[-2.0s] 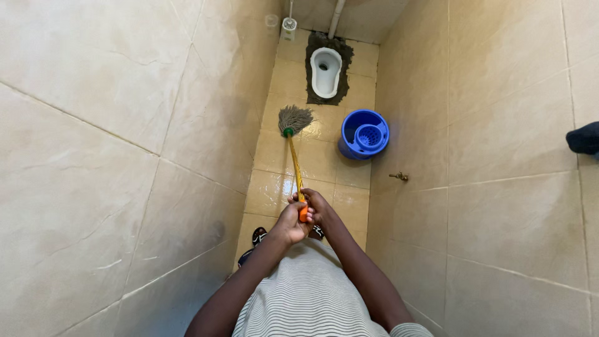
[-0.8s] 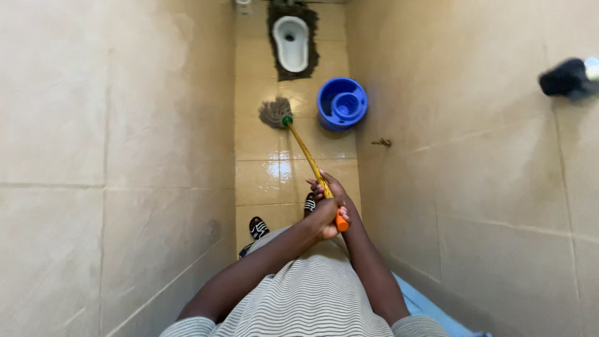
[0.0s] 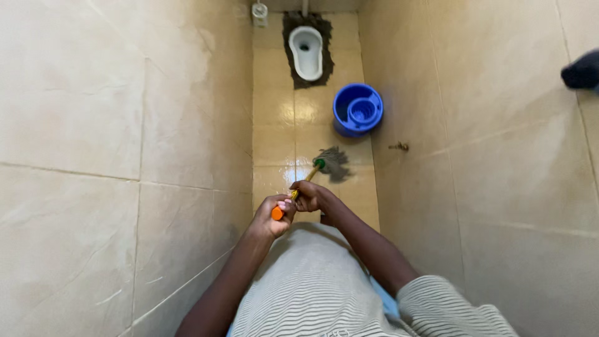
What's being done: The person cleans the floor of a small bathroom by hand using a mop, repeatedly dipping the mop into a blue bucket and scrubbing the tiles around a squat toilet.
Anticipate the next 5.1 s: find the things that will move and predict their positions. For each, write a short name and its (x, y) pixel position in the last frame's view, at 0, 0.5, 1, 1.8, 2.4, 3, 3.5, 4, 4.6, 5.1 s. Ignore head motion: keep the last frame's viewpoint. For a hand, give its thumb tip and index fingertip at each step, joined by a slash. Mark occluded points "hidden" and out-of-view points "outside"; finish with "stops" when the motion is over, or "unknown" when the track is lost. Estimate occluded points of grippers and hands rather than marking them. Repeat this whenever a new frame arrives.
string mop with yellow handle: (308, 178) (300, 133) (275, 148) (319, 162) (283, 148) (273, 88) (300, 140) (315, 155) (275, 172) (287, 152)
left hand: (289, 195)/(288, 197) (305, 165)/(305, 166) (296, 175)/(294, 174) (318, 190)/(315, 194) (298, 184)/(298, 187) (289, 113)/(289, 116) (346, 176)/(342, 174) (309, 198)/(308, 199) (314, 207)/(305, 200) (336, 182)/(323, 175)
right hand: (291, 187)/(287, 196) (314, 163)/(307, 170) (296, 171)/(290, 180) (308, 175)/(307, 183) (291, 172)/(284, 181) (344, 161)/(341, 165) (319, 160)/(316, 164) (307, 178)/(308, 182) (289, 192)/(289, 197) (307, 166)/(305, 170)

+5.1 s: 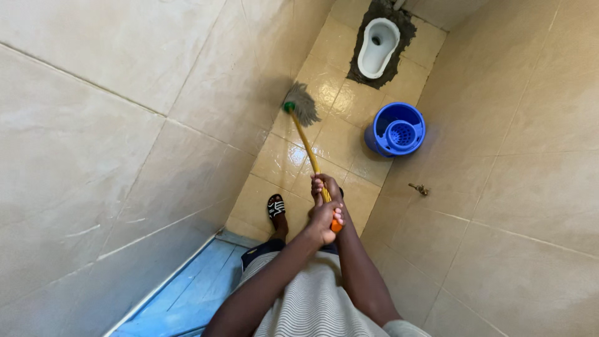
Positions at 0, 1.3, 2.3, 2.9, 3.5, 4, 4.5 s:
string mop with yellow handle: (308, 150) (333, 144) (335, 140) (349, 131) (345, 126) (337, 131) (334, 125)
left hand: (341, 204)/(332, 190) (347, 201)/(340, 188) (316, 222)/(316, 220) (328, 226)/(324, 225) (336, 194)/(332, 198) (320, 220)/(317, 225) (328, 231)/(320, 229)
right hand: (319, 172)/(316, 175) (345, 186)/(330, 188) (322, 167)/(318, 169) (335, 167)/(331, 177) (337, 143)/(331, 153) (324, 160)/(317, 173) (322, 166)/(324, 179)

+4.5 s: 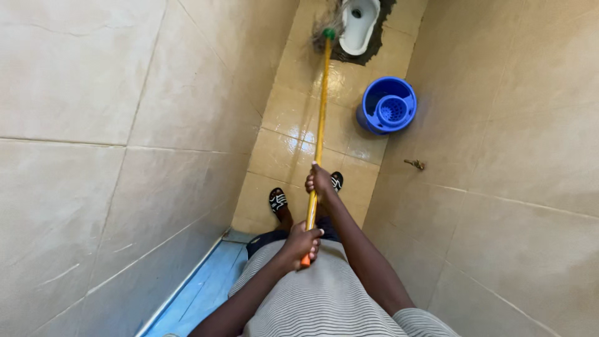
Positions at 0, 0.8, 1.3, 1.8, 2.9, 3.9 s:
string mop with yellow handle: (321, 122) (310, 149) (317, 174) (335, 162) (359, 150) (374, 147)
left hand: (323, 232)/(315, 230) (338, 218)/(334, 219) (325, 231)/(323, 232) (322, 245)/(323, 251) (336, 189)/(338, 187) (314, 260)/(321, 267)
right hand: (315, 163)/(318, 176) (312, 176)/(314, 181) (314, 189)/(311, 196) (327, 161)/(321, 165) (344, 146)/(338, 153) (359, 150)/(345, 150)

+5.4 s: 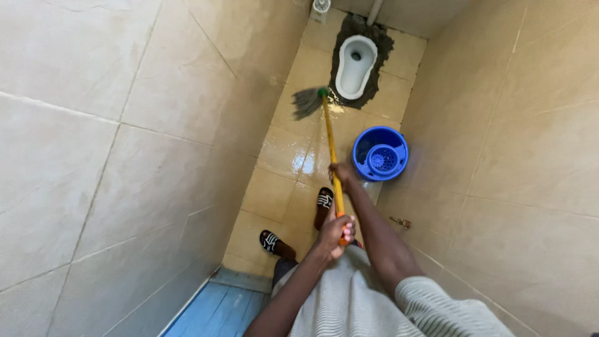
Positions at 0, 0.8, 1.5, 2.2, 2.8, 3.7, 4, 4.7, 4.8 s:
string mop with yellow handle: (332, 150) (311, 161) (340, 141) (321, 139) (316, 147) (332, 124) (326, 135) (319, 129) (316, 138)
left hand: (353, 219)/(340, 194) (328, 258)/(309, 230) (351, 205)/(345, 181) (308, 250)/(312, 226) (330, 203)/(327, 187) (337, 219)/(330, 193) (339, 216)/(329, 188) (326, 225)/(325, 224) (324, 208)/(323, 210)
right hand: (328, 164)/(327, 168) (307, 188)/(308, 188) (332, 156)/(334, 157) (308, 184)/(311, 185) (311, 160)/(316, 163) (325, 157)/(330, 164) (319, 165)/(325, 166) (317, 174)/(313, 183) (314, 161)/(312, 170)

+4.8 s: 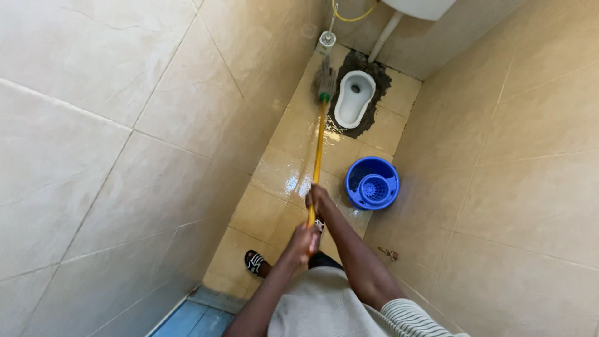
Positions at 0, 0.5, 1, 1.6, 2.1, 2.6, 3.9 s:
string mop with yellow handle: (318, 156) (300, 184) (298, 212) (348, 183) (341, 228) (326, 297) (390, 312)
left hand: (319, 226)/(318, 228) (309, 269)/(305, 269) (331, 275)/(324, 279) (337, 259)/(335, 256) outside/(265, 335) outside outside
right hand: (313, 179)/(310, 188) (296, 213)/(297, 224) (301, 229)/(304, 233) (332, 203)/(333, 208) (319, 227)/(306, 223) (309, 271)/(299, 262) (358, 264)/(372, 243)

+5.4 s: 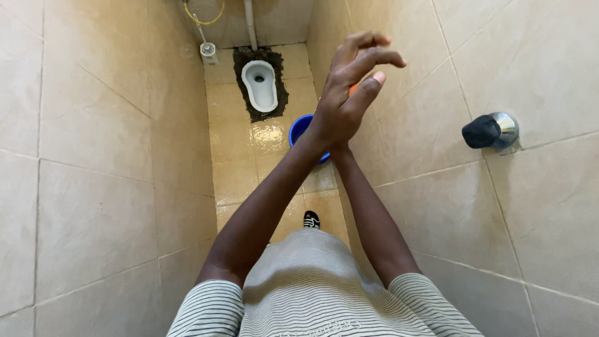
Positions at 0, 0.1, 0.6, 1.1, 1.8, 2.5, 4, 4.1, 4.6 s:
string mop with yellow handle: (348, 96) (351, 93) (357, 73) (362, 45) (367, 88) (356, 71) (244, 181) (241, 202) (251, 195)
left hand: (378, 82)/(394, 71) (375, 86)/(396, 74) (388, 23)/(369, 56) outside (391, 62)/(365, 68) (378, 26)/(360, 62) (155, 251)/(156, 265) outside (263, 228)/(257, 229)
right hand: (345, 106)/(344, 95) (336, 105)/(342, 99) (339, 97)/(345, 96) (326, 90)/(325, 90) (338, 98)/(336, 95) (330, 100)/(326, 96) (288, 149)/(270, 154) (266, 161)/(250, 167) (257, 214)/(252, 224)

